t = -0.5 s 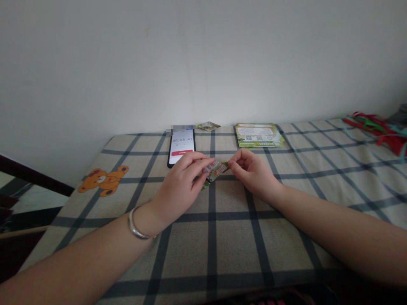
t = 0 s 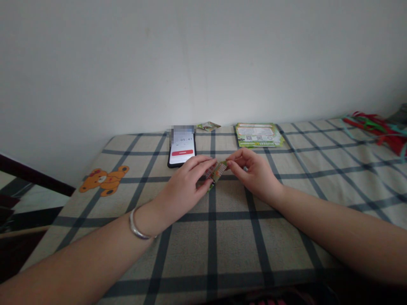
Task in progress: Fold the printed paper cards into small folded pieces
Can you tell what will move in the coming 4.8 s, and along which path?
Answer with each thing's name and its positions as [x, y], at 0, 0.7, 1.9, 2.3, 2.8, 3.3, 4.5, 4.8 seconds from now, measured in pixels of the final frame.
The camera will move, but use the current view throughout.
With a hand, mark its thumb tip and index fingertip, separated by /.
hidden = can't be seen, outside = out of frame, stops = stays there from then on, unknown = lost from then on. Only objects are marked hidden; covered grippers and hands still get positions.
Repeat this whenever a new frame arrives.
green and white folded paper card: [217, 171] [218, 170] [215, 174] [215, 176] [214, 180] [213, 181] stops
left hand: [209, 178]/[218, 162] [216, 185]/[215, 157] [214, 181]/[217, 161] [211, 181]/[217, 161] [208, 180]/[215, 168] [206, 180]/[209, 177] [207, 185]/[209, 178] [205, 182]/[206, 180]
right hand: [226, 163]/[229, 164] [220, 173]/[223, 164] [222, 177]/[215, 163] [225, 175]/[214, 164] [228, 177]/[216, 171] [228, 180]/[216, 176] [227, 180]/[225, 181] [226, 182]/[225, 184]

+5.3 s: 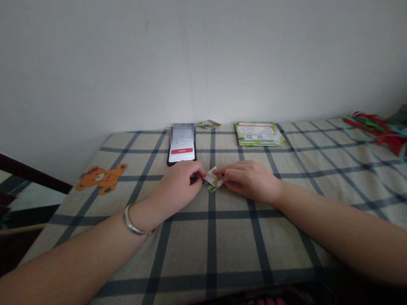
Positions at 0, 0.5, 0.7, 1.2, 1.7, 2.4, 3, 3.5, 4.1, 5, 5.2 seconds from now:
left hand: [200, 179]/[203, 180] [201, 178]/[203, 181] [201, 178]/[202, 181] [201, 179]/[202, 181] [200, 182]/[202, 181] [209, 186]/[210, 182] [208, 186]/[208, 186] [206, 186]/[207, 186] [209, 186]/[207, 185] stops
right hand: [225, 182]/[220, 184] [224, 187]/[214, 186] [223, 190]/[213, 190] [224, 190]/[214, 190] [223, 190]/[214, 191] [228, 186]/[219, 188] [223, 182]/[217, 175] [223, 186]/[216, 176] [226, 183]/[226, 183] [227, 183]/[228, 185] [228, 182]/[231, 185]

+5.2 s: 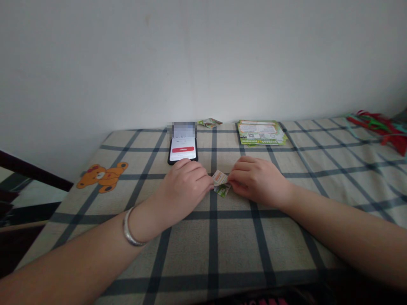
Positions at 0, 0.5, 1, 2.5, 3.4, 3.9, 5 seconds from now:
left hand: [214, 184]/[209, 186] [209, 182]/[205, 185] [208, 183]/[206, 187] [212, 183]/[214, 177] [209, 181]/[207, 183] [211, 181]/[203, 185] [211, 181]/[211, 177]
right hand: [231, 182]/[234, 184] [232, 184]/[233, 184] [230, 180]/[234, 183] [227, 179]/[226, 179] [228, 182]/[231, 183] [226, 179]/[238, 184] [225, 177]/[225, 177]

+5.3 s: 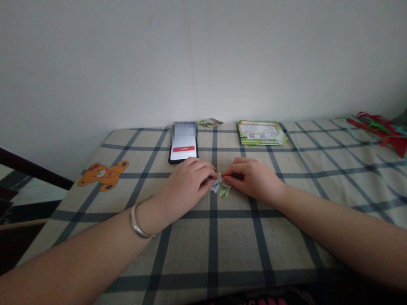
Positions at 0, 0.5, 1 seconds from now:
left hand: [213, 181]/[217, 179] [210, 186]/[215, 183] [205, 193]/[216, 184]

